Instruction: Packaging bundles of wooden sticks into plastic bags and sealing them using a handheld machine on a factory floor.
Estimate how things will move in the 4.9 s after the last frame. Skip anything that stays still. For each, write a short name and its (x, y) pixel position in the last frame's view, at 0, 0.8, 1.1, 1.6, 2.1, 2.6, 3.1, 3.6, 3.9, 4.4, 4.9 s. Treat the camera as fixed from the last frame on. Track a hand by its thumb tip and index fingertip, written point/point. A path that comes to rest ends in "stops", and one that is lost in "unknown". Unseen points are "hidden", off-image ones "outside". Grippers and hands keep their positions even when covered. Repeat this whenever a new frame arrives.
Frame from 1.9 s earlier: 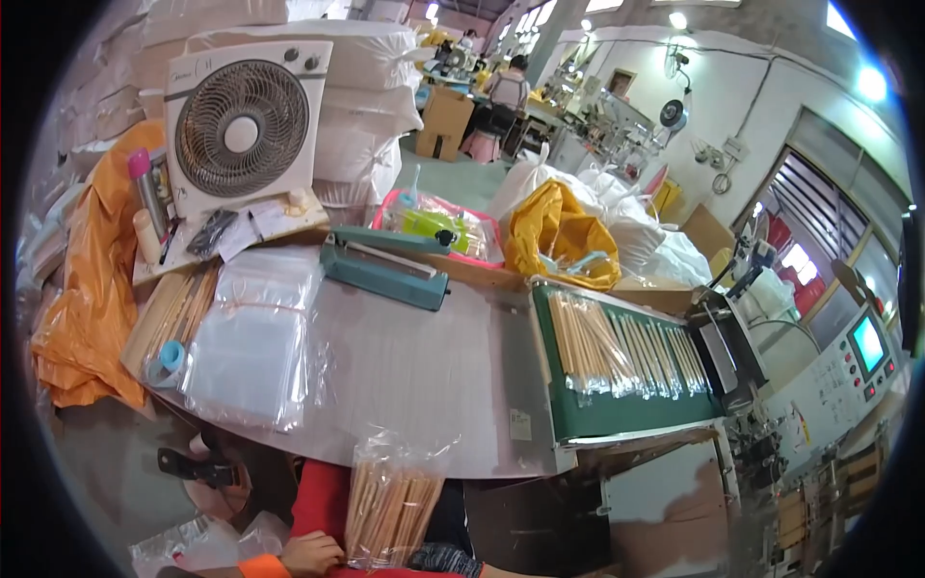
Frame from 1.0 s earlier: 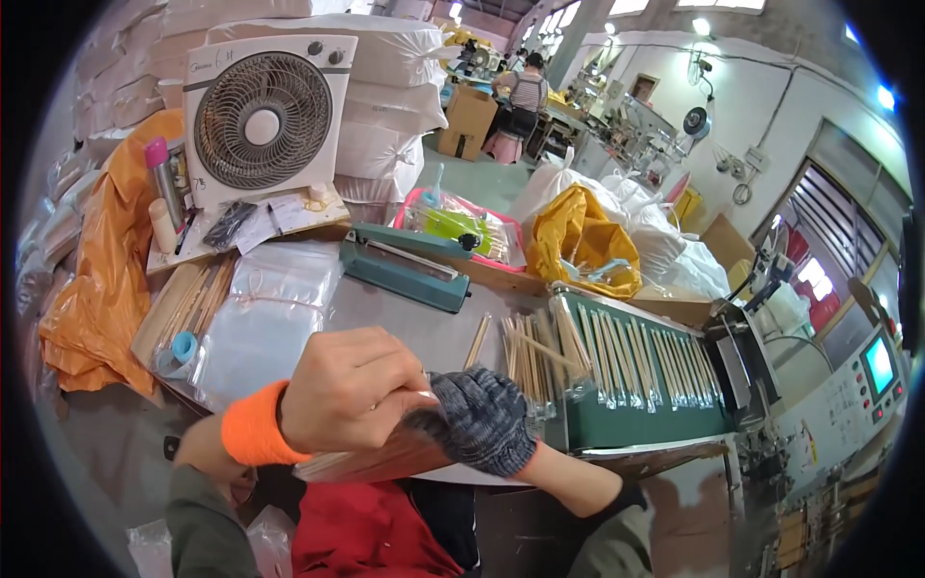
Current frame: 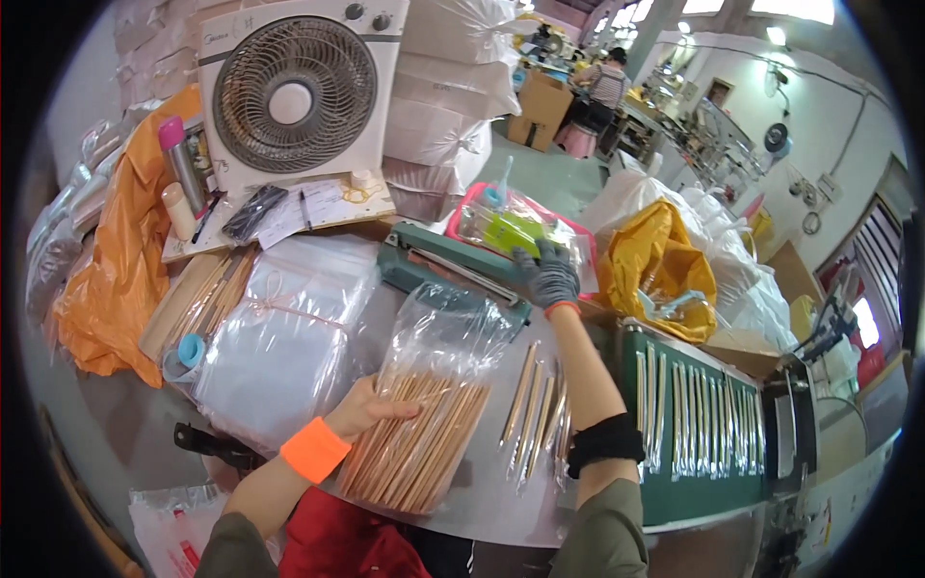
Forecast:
clear bag of wooden sticks: (423, 419) (403, 347) (403, 347) (240, 528) outside hidden hidden hidden hidden hidden hidden
left hand: (420, 409)/(426, 379) (300, 503)/(301, 491) outside outside unknown
right hand: (530, 250)/(550, 241) (504, 280)/(507, 266) (482, 287)/(507, 272) (299, 534)/(279, 511) outside outside outside outside outside outside (486, 541)/(492, 526)

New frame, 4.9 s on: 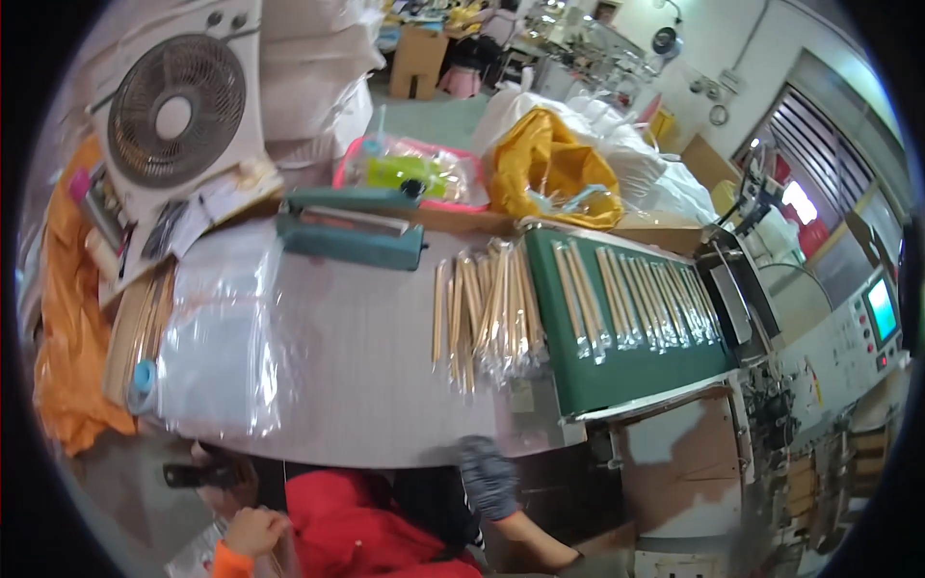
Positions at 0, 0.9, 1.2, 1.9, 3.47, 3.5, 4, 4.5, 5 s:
bunch of wrapped wooden sticks: (488, 315) (495, 293) (397, 332) (372, 362) (395, 382) (390, 381) (406, 358) (427, 369) (378, 487)
small batch of wrapped wooden sticks: (643, 301) (643, 301) (643, 301) (643, 301) (615, 309) (606, 307) (560, 294) (488, 336) hidden
left hand: (280, 520)/(279, 516) (487, 341)/(454, 299) (398, 363)/(353, 325) (334, 366)/(320, 343) (353, 389)/(328, 356) (350, 392)/(324, 358) (371, 359)/(348, 328) (358, 347)/(350, 340) (378, 498)/(333, 446)
right hand: (462, 468)/(461, 450) (476, 355)/(491, 338) (434, 371)/(442, 356) (391, 379)/(409, 356) (647, 289)/(660, 283) (657, 295)/(671, 292) (578, 295)/(586, 284) (473, 298)/(499, 299) (406, 476)/(413, 453)

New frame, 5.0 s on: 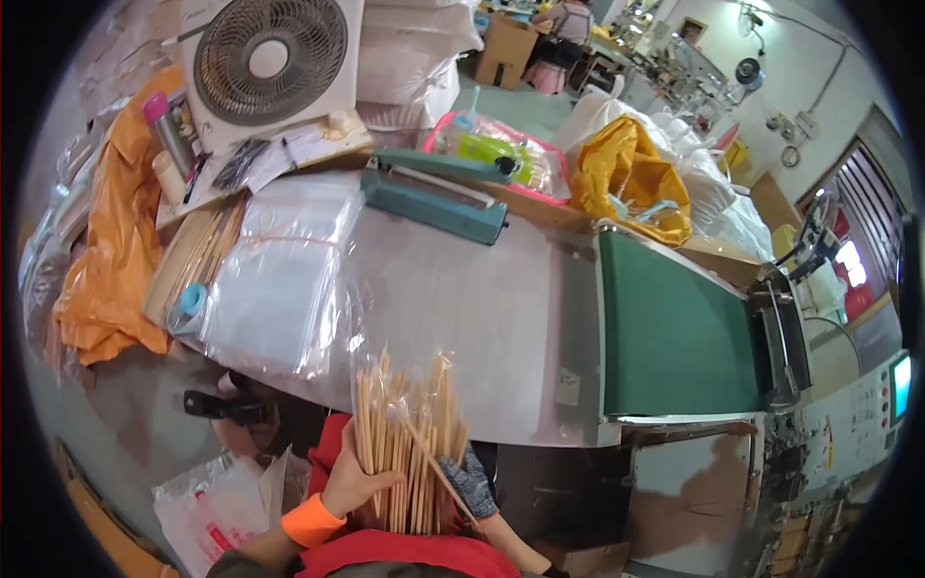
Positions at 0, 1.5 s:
bunch of wrapped wooden sticks: (409, 448) (406, 488)
left hand: (405, 460)/(369, 401) (435, 462)/(397, 415)
right hand: (433, 443)/(443, 422) (399, 435)/(389, 404)

